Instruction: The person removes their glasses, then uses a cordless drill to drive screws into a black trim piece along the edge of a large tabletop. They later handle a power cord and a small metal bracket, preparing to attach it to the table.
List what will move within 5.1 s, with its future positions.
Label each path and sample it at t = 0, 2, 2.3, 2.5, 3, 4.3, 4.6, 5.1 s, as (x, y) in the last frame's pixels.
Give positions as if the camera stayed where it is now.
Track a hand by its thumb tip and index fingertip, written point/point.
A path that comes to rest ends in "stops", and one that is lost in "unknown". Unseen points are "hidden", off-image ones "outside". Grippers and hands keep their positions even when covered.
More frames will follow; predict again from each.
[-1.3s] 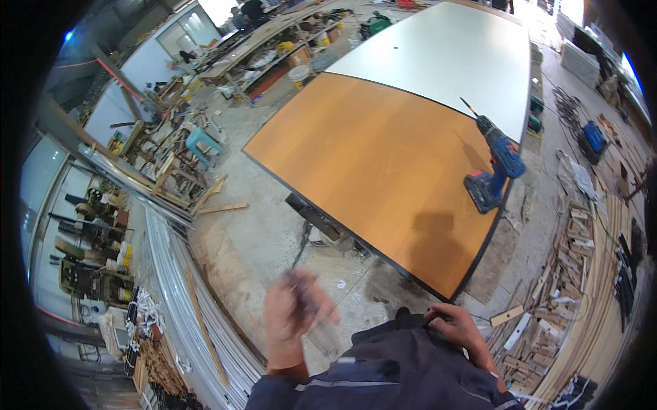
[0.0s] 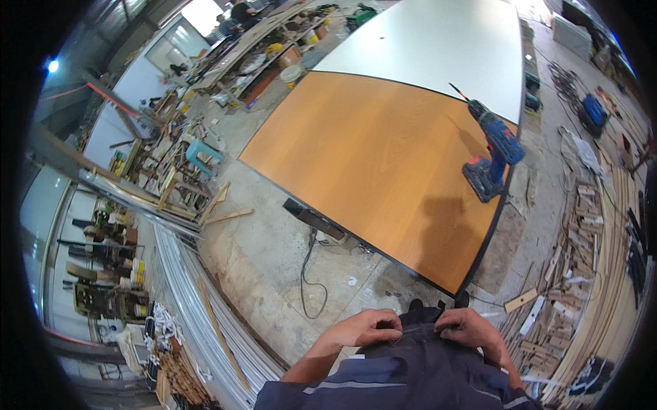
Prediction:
blue cordless drill: (496, 150) (496, 150) (496, 150) (496, 150) (489, 138) (562, 294) (579, 274) (580, 234)
left hand: (399, 335)/(397, 332) outside (335, 362)/(324, 350) (354, 263)/(358, 253) (464, 281)/(467, 254) (485, 206)/(479, 187) (491, 208)/(491, 192) (481, 217)/(474, 205)

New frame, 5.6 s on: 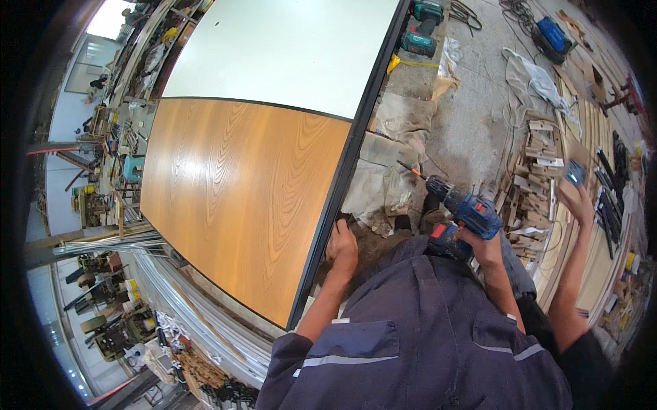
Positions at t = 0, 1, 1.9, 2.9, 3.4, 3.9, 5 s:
blue cordless drill: (467, 215) (499, 182) (501, 128) (484, 99) (484, 107) (480, 101) (469, 112)
long silver screw: hidden (398, 146) (414, 100) (400, 73) (400, 76) (408, 54) (392, 54)
left hand: (349, 231)/(343, 222) (406, 144)/(408, 144) (419, 91)/(420, 93) (414, 61)/(412, 63) (412, 63)/(411, 66) (404, 57)/(391, 54) (378, 63)/(370, 33)
right hand: (458, 231)/(461, 218) (490, 208)/(491, 195) (498, 156)/(495, 137) (488, 117)/(481, 101) (485, 119)/(475, 105) (482, 112)/(473, 98) (478, 125)/(461, 107)

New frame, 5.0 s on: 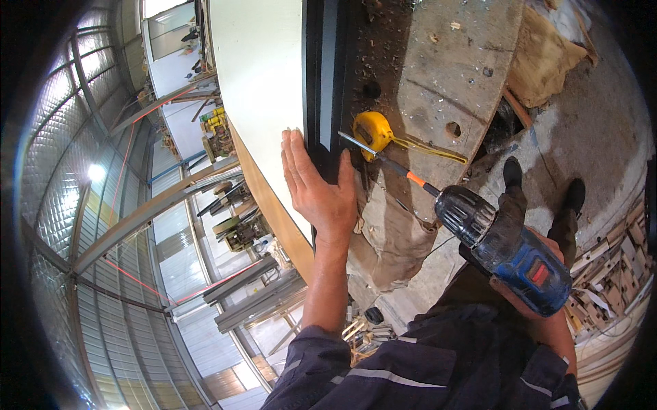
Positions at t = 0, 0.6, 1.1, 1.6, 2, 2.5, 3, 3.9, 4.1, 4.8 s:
blue cordless drill: (507, 252) (494, 262) (483, 280) (481, 283) (480, 284) (482, 281) (522, 274) (555, 278) (549, 277) (532, 271)
long silver screw: (356, 142) (354, 142) (353, 150) (353, 149) (354, 152) (354, 150) (412, 132) (396, 133) (393, 133) (378, 153)
left hand: (342, 156)/(295, 131) (344, 156)/(295, 128) (341, 160)/(290, 118) unknown
right hand: (488, 291)/(501, 234) (479, 272)/(490, 237) (465, 290)/(476, 255) (458, 296)/(471, 258) (456, 299)/(471, 262) (456, 295)/(474, 251) (497, 303)/(517, 256) (531, 311)/(557, 277) (526, 309)/(553, 275) (507, 305)/(534, 259)

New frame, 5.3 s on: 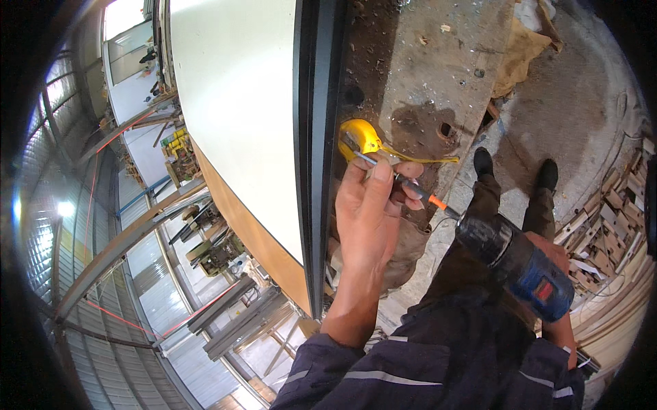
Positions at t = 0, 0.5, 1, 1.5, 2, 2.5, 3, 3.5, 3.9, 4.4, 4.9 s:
blue cordless drill: (516, 266) (491, 263) (490, 269) (493, 264) (521, 255) (502, 255) (502, 254) (492, 261) (490, 261) (494, 262) (497, 259)
long silver screw: (371, 162) (345, 151) (339, 150) (342, 150) (342, 158) stops
left hand: (374, 164)/(385, 156) (341, 158)/(367, 153) (329, 155)/(357, 148) (324, 154)/(354, 150) (338, 161)/(363, 150) (336, 160)/(359, 149) (340, 162)/(361, 149) (338, 156)/(364, 151) (343, 154)/(366, 151) (345, 146)/(373, 143) (339, 153)/(362, 149)
right hand: (500, 278)/(508, 244) (482, 272)/(489, 241) (478, 280)/(483, 244) (470, 287)/(482, 240) (490, 290)/(510, 238) (483, 289)/(499, 237) (482, 287)/(498, 236) (475, 275)/(481, 245) (473, 286)/(482, 242) (476, 286)/(487, 243) (483, 277)/(488, 243)

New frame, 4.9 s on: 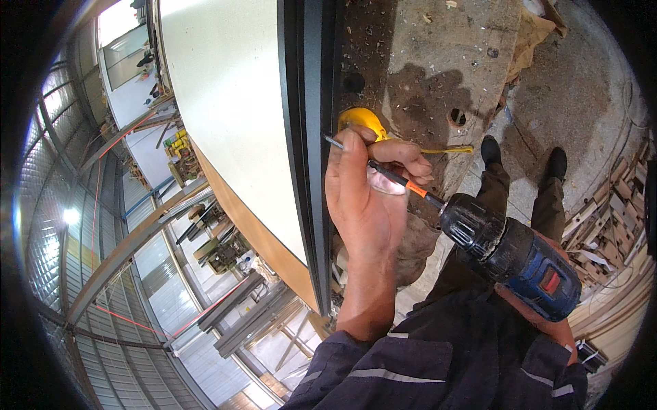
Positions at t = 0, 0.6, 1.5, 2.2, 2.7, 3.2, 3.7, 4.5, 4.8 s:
left hand: (337, 144)/(364, 139) (335, 132)/(365, 131) (325, 135)/(364, 140) stops
right hand: (498, 277)/(504, 241) (493, 291)/(512, 241) (500, 275)/(507, 241) (491, 293)/(508, 240) (501, 272)/(507, 239) (497, 273)/(507, 235) (498, 271)/(508, 232) (499, 270)/(509, 230) (495, 274)/(504, 230)

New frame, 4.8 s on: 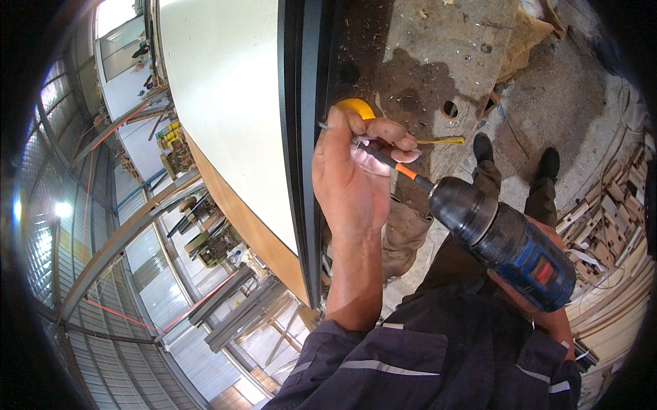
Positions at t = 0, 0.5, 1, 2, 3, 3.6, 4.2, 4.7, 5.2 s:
blue cordless drill: (507, 244) (499, 245) (509, 233) (493, 240) (482, 259) (481, 256) (468, 246) (469, 252) (463, 243)
long silver screw: (338, 133) (338, 130) (350, 122) (338, 135) (333, 151) (332, 156) (325, 155) (332, 166) (334, 159)
left hand: (323, 118)/(355, 127) (326, 116)/(358, 125) (325, 197)/(280, 171) (301, 151)/(268, 116) (319, 159)/(258, 107) (327, 154)/(258, 110) (324, 152)/(252, 111) (326, 157)/(255, 111) unknown
right hand: (486, 264)/(496, 221) (485, 269)/(497, 216) (487, 261)/(508, 211) (479, 256)/(485, 216) (475, 272)/(482, 227) (466, 276)/(471, 226) (455, 265)/(455, 221) (446, 287)/(453, 238) (442, 276)/(448, 238)

